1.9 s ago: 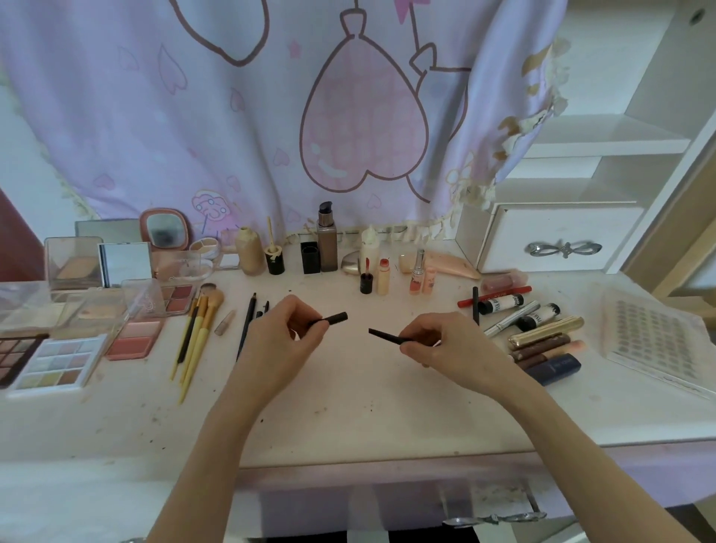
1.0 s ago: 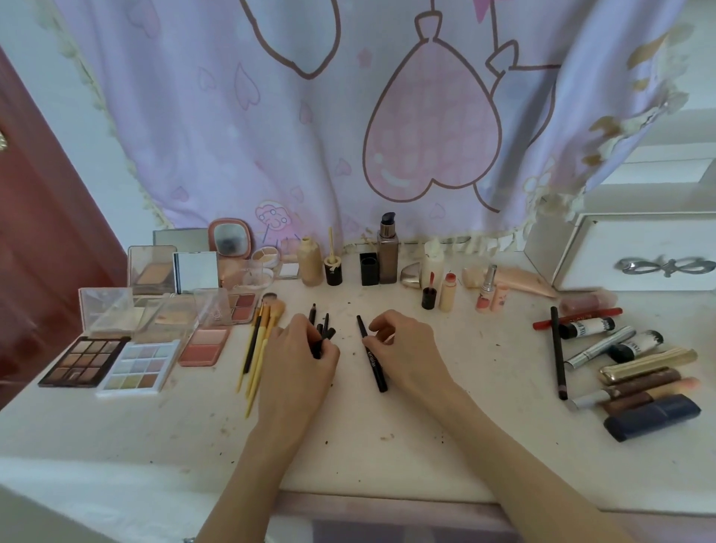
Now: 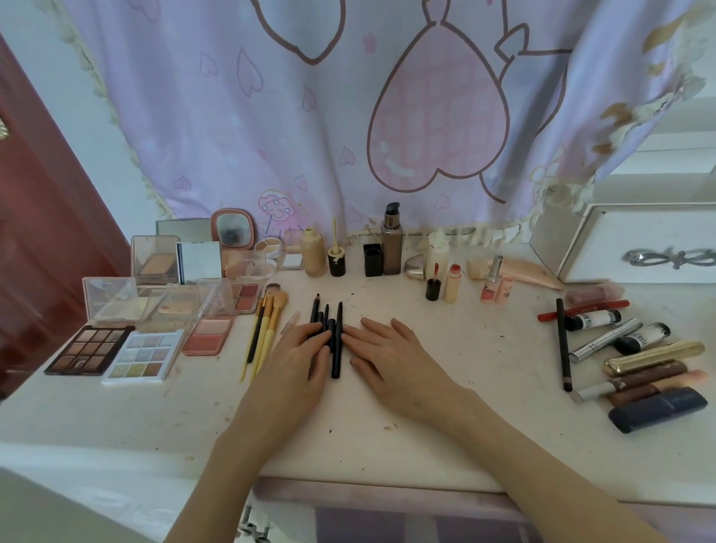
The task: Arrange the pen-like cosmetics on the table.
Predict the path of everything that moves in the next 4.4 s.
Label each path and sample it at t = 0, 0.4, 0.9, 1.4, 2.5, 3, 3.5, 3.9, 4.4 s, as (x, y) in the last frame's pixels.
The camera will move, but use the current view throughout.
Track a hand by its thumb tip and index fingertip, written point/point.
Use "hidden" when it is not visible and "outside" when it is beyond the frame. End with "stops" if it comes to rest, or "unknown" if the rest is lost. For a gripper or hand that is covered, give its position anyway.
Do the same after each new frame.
black makeup pencil with mauve band: (564, 344) (564, 344) (579, 349) (580, 347) (508, 352) (500, 347) (504, 350) (464, 335) (400, 327)
left hand: (326, 340)/(331, 316) (331, 335)/(336, 308) (499, 369)/(500, 328) (501, 368)/(501, 329) (449, 320)/(466, 331) (454, 322)/(467, 328) (457, 326)/(468, 329) (369, 317)/(362, 320) (369, 327)/(364, 328)
right hand: (350, 353)/(335, 325) (358, 349)/(345, 318) (559, 330)/(559, 333) (551, 322)/(578, 341) (488, 345)/(482, 345) (482, 341)/(477, 339) (481, 345)/(476, 328) (461, 334)/(449, 331) (390, 328)/(398, 319)

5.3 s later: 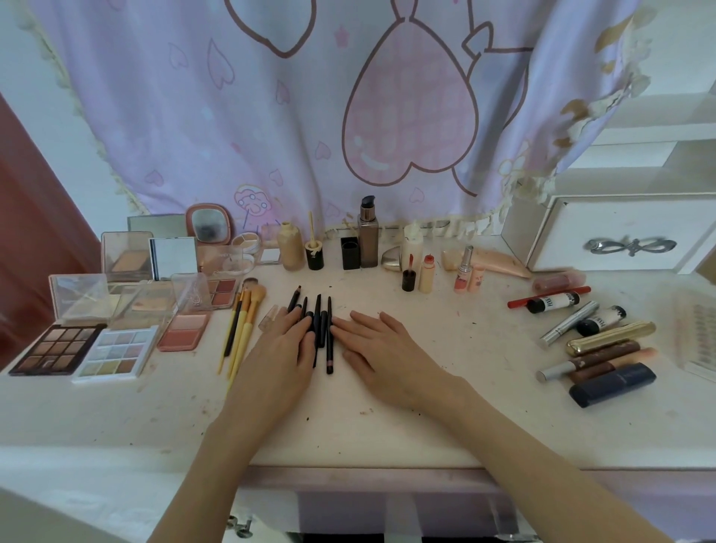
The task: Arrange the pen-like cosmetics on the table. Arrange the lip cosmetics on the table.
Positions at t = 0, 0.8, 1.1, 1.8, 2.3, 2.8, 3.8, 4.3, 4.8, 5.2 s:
black makeup pencil with mauve band: (329, 336) (354, 323) stops
long black makeup pencil: (293, 300) (276, 346) stops
silver mascara tube: (569, 322) (569, 322) (569, 322) (540, 330) (528, 283) (484, 340) (433, 342) (425, 351) (411, 350) (348, 312)
left hand: (307, 326)/(308, 302) (380, 339)/(379, 297) (490, 367)/(494, 324) (509, 352)/(518, 320) (503, 326)/(497, 279) (469, 332)/(462, 351) (449, 356)/(438, 326) (436, 364)/(418, 346) (412, 350)/(406, 341) (354, 314)/(348, 309)
right hand: (343, 345)/(325, 318) (409, 335)/(392, 304) (543, 336)/(525, 325) (538, 321)/(525, 316) (543, 285)/(529, 273) (513, 324)/(521, 342) (465, 335)/(456, 326) (471, 350)/(463, 342) (480, 344)/(467, 336) (484, 328)/(484, 325)

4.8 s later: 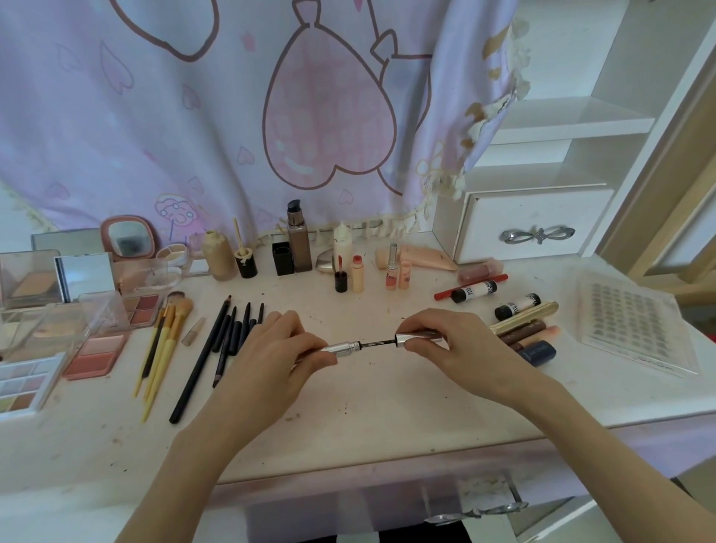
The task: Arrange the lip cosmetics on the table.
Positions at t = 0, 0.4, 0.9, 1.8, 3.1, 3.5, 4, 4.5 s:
silver mascara tube: (338, 350) (275, 318) (289, 318) (283, 338) (275, 336) (273, 342) stops
mascara wand with silver handle: (407, 338) (402, 324) (330, 327) (293, 333) (284, 317) (286, 338) stops
white and black lip tint tube: (473, 291) (473, 291) (473, 291) (473, 291) (473, 291) (473, 291) (473, 291) (485, 255)
left hand: (335, 351)/(333, 342) (278, 321)/(274, 315) (290, 318)/(279, 327) (274, 326)/(276, 321) (284, 316)/(284, 297) (411, 347)/(415, 317) (441, 342)/(445, 310) (434, 316)/(437, 281)
right hand: (400, 338)/(389, 332) (403, 322)/(400, 320) (328, 319)/(329, 342) (288, 328)/(301, 342) (317, 341)/(312, 327) (457, 326)/(445, 321) (475, 280)/(461, 277) (481, 258)/(475, 258)

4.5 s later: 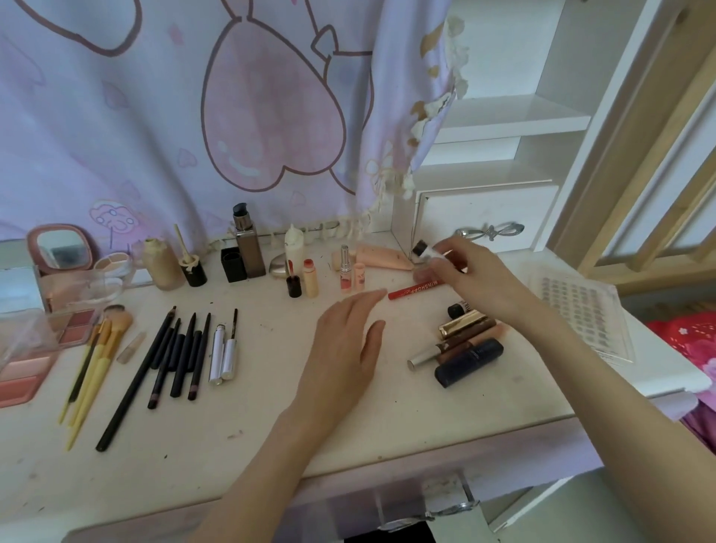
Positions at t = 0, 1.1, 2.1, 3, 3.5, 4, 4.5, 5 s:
white and black lip tint tube: (432, 255) (362, 339) (344, 320) (336, 342) (340, 350) stops
lip tint cap with red applicator: hidden hidden (368, 358) (377, 328) (396, 324) (421, 317) (404, 326) (406, 329)
left hand: (381, 319)/(384, 283) (358, 357)/(359, 332) (358, 340)/(360, 317) (354, 352)/(353, 333) (353, 362)/(347, 341) (343, 362)/(341, 338) (352, 361)/(343, 341) (349, 364)/(344, 345)
right hand: (429, 258)/(425, 258) (372, 318)/(379, 347) (370, 350)/(366, 338) (372, 327)/(374, 327) (387, 333)/(370, 325) (420, 317)/(407, 326) (395, 330)/(383, 325) (397, 331)/(386, 330)

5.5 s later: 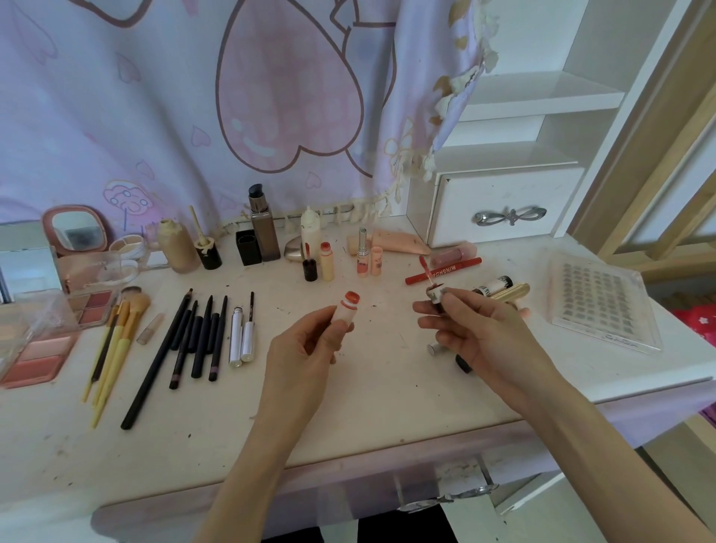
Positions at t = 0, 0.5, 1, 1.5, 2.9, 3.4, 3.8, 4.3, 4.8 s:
white and black lip tint tube: (343, 315) (385, 274) (411, 260) (427, 252) stops
lip tint cap with red applicator: (436, 296) (423, 238) (434, 242) (444, 242) (439, 256) stops
frosted pink lip gloss: (453, 254) hidden hidden hidden (463, 253) (469, 250) (455, 245) (441, 280) (456, 301)
left hand: (344, 318)/(349, 304) (386, 278)/(382, 275) (406, 261)/(407, 269) (420, 246)/(420, 260) (424, 265)/(406, 244) (414, 284)/(423, 278) (447, 277)/(437, 216) (428, 285)/(437, 285) (431, 293)/(438, 299)
right hand: (440, 296)/(424, 294) (419, 241)/(421, 237) (429, 246)/(431, 243) (438, 246)/(437, 243) (465, 253)/(461, 239) (475, 256)/(469, 242) (455, 242)/(446, 242) (453, 238)/(460, 277) (456, 264)/(443, 307)

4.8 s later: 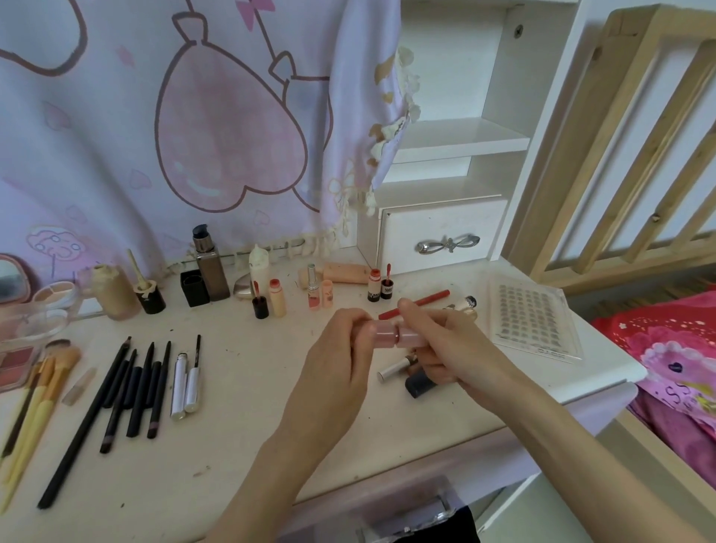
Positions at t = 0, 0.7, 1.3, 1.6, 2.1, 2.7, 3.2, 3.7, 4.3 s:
frosted pink lip gloss: (392, 335) (356, 310) (356, 318) (357, 315) (359, 316) (363, 321) stops
left hand: (372, 327)/(380, 331) (332, 299)/(343, 305) (335, 305)/(348, 309) (333, 303)/(346, 306) (361, 322)/(359, 303) (363, 327)/(364, 317) stops
right hand: (396, 296)/(387, 337) (368, 298)/(362, 298) (363, 299)/(365, 324) (369, 284)/(367, 319) (376, 290)/(382, 321) (387, 323)/(378, 311) (382, 315)/(376, 310) (378, 309)/(377, 303) (381, 311)/(379, 313)

